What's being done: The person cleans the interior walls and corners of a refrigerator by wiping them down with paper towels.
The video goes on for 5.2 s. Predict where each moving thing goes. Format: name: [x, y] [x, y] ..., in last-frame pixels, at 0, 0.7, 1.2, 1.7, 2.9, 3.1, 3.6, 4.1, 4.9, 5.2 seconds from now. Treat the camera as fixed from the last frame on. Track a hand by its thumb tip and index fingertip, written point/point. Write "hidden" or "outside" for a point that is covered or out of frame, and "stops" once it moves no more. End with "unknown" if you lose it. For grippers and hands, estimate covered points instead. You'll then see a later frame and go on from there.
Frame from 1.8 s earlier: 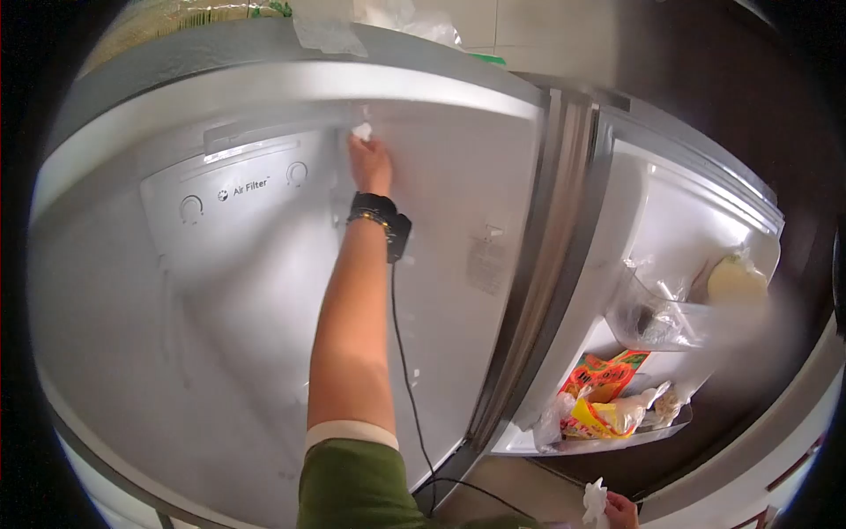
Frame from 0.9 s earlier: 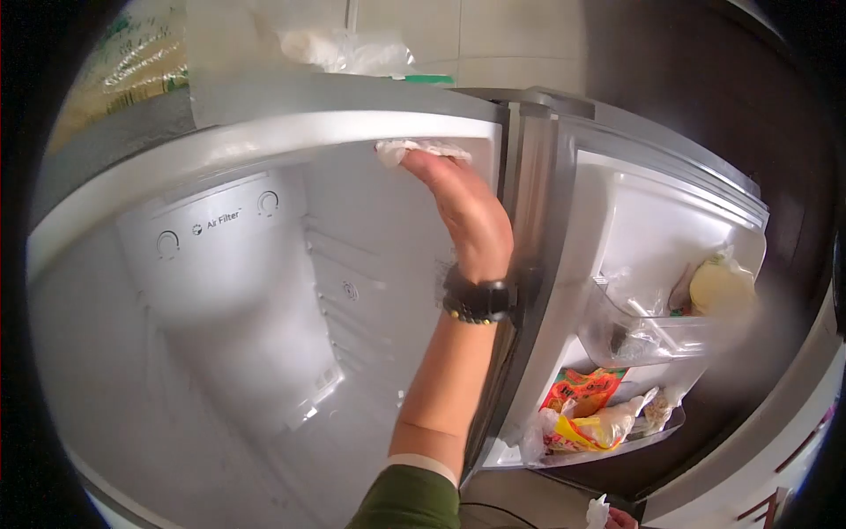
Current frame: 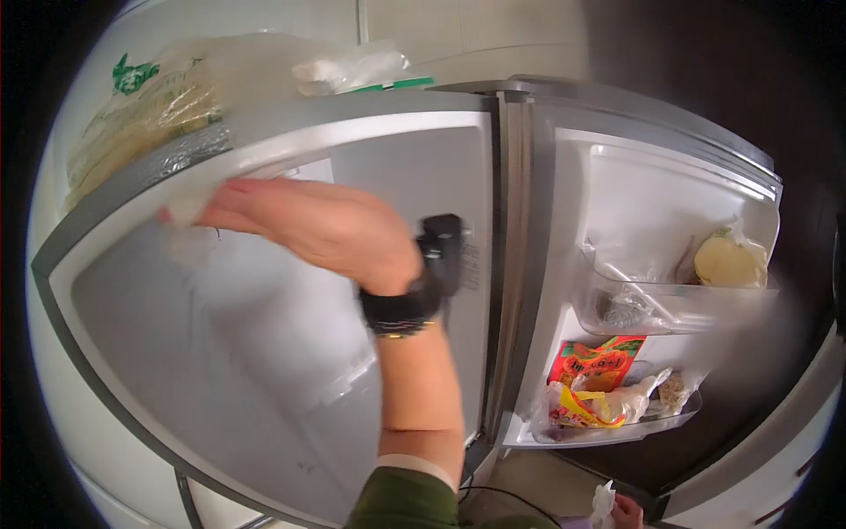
crumpled white paper towel: [192, 212] [408, 164] [459, 154] [469, 274] [339, 204] [350, 217] [218, 231] [278, 194] [295, 236] [323, 220]
white paper towel: [603, 504] [607, 507] [594, 502] [583, 500] [578, 496] [572, 495] [567, 484] [556, 484] [548, 491] [553, 499]
left hand: [275, 154]/[260, 143] [442, 195]/[406, 156] [478, 199]/[473, 157] [503, 314]/[481, 271] [351, 207]/[343, 199] [365, 228]/[355, 216] [250, 229]/[226, 218] [305, 207]/[288, 187] [316, 248]/[304, 229] [330, 239]/[331, 213]
right hand: [614, 505]/[611, 497] [615, 511]/[613, 506] [602, 499]/[600, 492] [591, 494]/[589, 488] [588, 497]/[587, 491] [580, 496]/[580, 491] [577, 487]/[576, 483] [566, 490]/[567, 484] [558, 495]/[556, 490] [563, 499]/[563, 494]

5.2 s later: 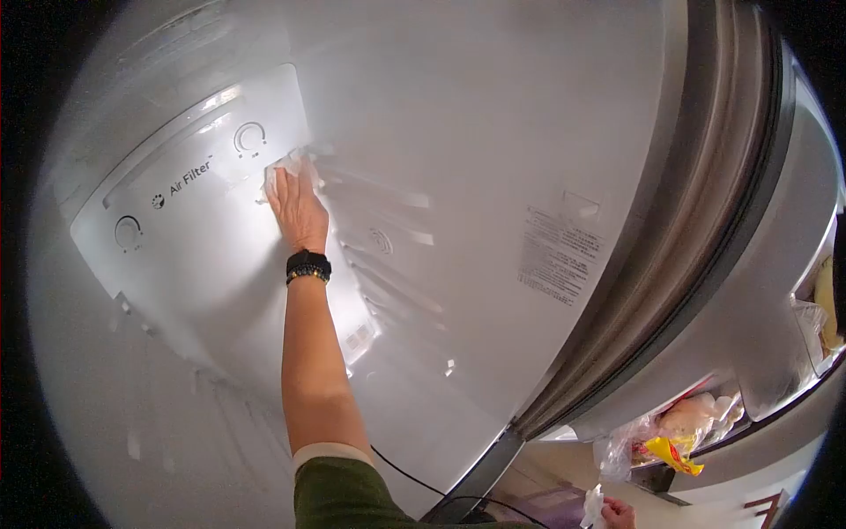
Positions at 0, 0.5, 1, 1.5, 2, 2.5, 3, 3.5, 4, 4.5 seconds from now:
crumpled white paper towel: [291, 168] [277, 169] [227, 201] [292, 155] [335, 173] [326, 166] [335, 194] [335, 192] [387, 237] [362, 234]
left hand: [304, 194]/[302, 156] [294, 188]/[287, 160] [262, 216]/[247, 194] [306, 165]/[305, 151] [342, 189]/[335, 166] [335, 182]/[331, 161] [355, 212]/[340, 185] [343, 202]/[337, 188] [413, 256]/[392, 228] [397, 240]/[365, 224]

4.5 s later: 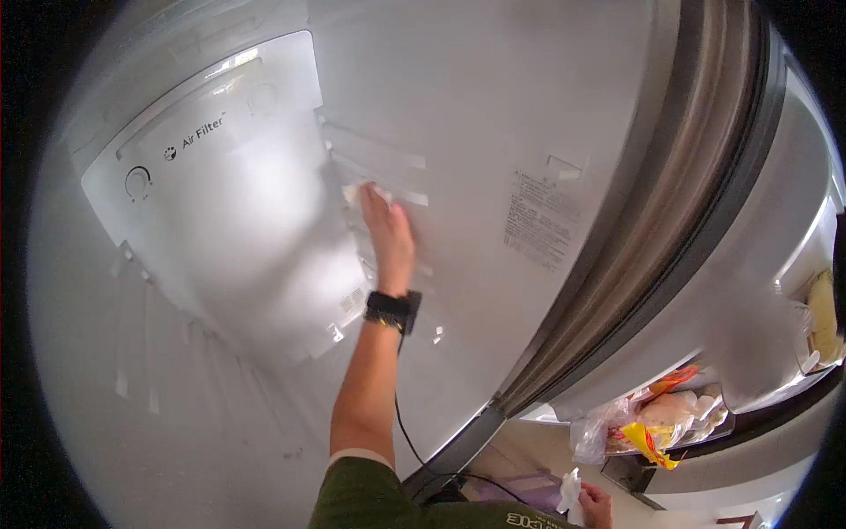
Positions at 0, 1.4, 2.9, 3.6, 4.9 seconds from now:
crumpled white paper towel: [362, 193] [384, 249] [427, 300] [357, 257] [376, 282]
left hand: [396, 201]/[367, 185] [394, 260]/[386, 240] [453, 325]/[441, 302] [365, 262]/[360, 250] [360, 278]/[356, 277]

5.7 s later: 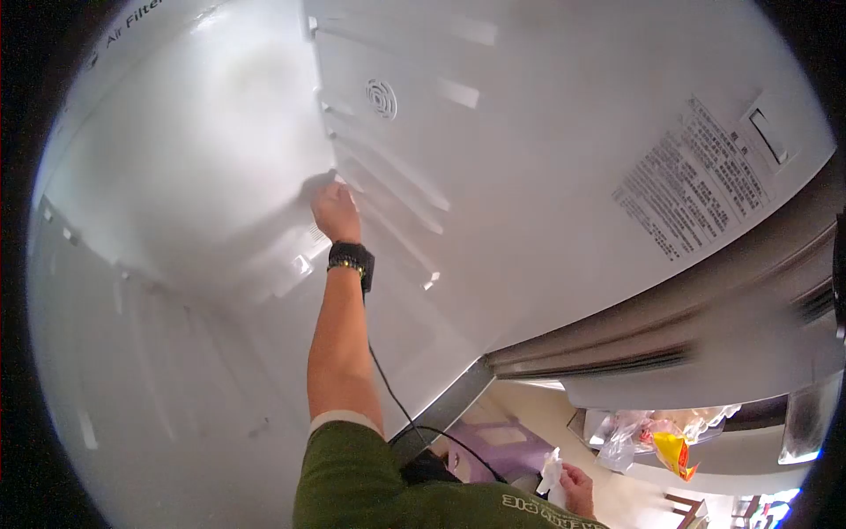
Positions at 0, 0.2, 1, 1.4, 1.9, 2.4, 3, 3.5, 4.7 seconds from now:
crumpled white paper towel: [352, 196] [356, 198] [367, 203] [373, 209] [385, 224] [383, 230] [426, 290] [354, 211] [345, 209]
left hand: [344, 190]/[343, 188] [357, 202]/[356, 200] [366, 206]/[368, 208] [369, 205]/[366, 208] [382, 223]/[381, 222] [373, 217]/[372, 221] [419, 281]/[422, 276] [352, 205]/[352, 205] [346, 211]/[343, 208]
right hand: [561, 475]/[558, 467] [557, 470]/[554, 463] [553, 470]/[550, 461] [557, 468]/[555, 458] [553, 466]/[549, 458] [551, 467]/[547, 459] [556, 457]/[552, 449] [560, 481]/[557, 474] [553, 481]/[553, 473]

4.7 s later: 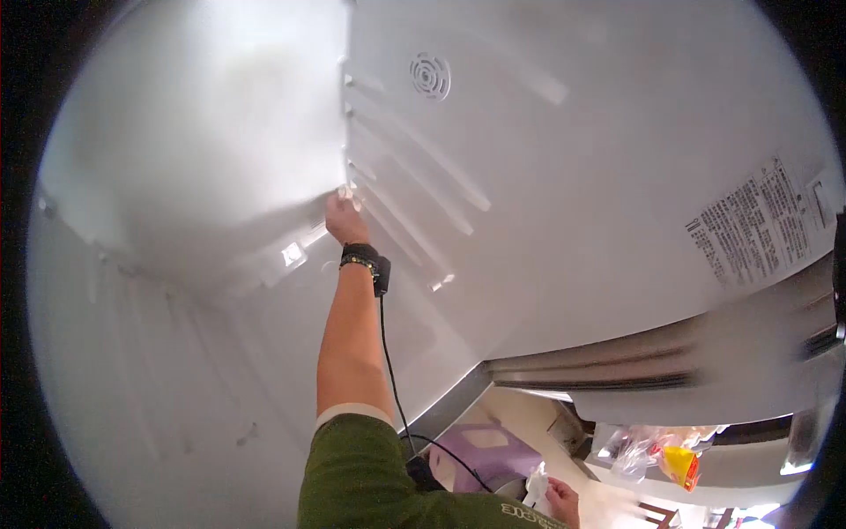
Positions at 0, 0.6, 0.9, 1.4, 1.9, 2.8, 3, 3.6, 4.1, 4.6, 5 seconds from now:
crumpled white paper towel: [349, 196] [415, 286] [392, 265] [364, 168] [473, 309] [497, 323] [581, 231] [652, 331] [680, 228] [775, 203] [486, 300]
white paper towel: [537, 488] [527, 469] [529, 461] [532, 474] [530, 467] [545, 484] [545, 489] [550, 491] [555, 490] [551, 488] [544, 487]
left hand: [350, 199]/[346, 195] [413, 280]/[408, 285] [391, 256]/[389, 268] [360, 172]/[358, 162] [466, 311]/[467, 301] [493, 323]/[495, 318] [561, 253]/[576, 238] [628, 325]/[648, 317] [661, 249]/[700, 218] [741, 232]/[794, 207] [486, 303]/[481, 274]
right hand: [549, 489]/[547, 481] [537, 467]/[533, 461] [539, 455]/[532, 449] [543, 473]/[540, 467] [541, 462]/[534, 457] [553, 480]/[549, 472] [555, 484]/[551, 476] [561, 490]/[556, 482] [566, 490]/[563, 481] [562, 486]/[558, 477] [553, 486]/[549, 477]

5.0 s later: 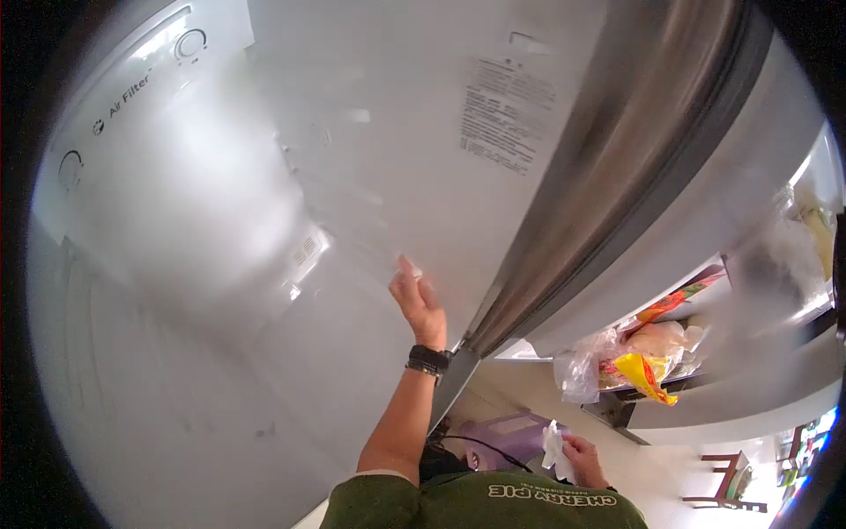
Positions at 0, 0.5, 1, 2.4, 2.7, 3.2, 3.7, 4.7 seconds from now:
crumpled white paper towel: [415, 272] [398, 196] [403, 284] [329, 240] [311, 266] [361, 299] [399, 319] [419, 355]
white paper towel: [555, 450] [552, 453] [545, 449] [532, 426] [534, 434] [513, 433] [517, 431] [536, 442]
left hand: [419, 276]/[402, 253] [410, 222]/[397, 193] [408, 295]/[398, 278] [329, 250]/[331, 247] [316, 274]/[317, 271] [362, 309]/[366, 301] [392, 327]/[397, 319] [418, 375]/[427, 359]
right hand: [563, 446]/[559, 439] [561, 448]/[557, 441] [552, 443]/[550, 437] [537, 420]/[534, 416] [541, 425]/[538, 423] [520, 426]/[513, 422] [526, 427]/[521, 423] [545, 439]/[540, 432]

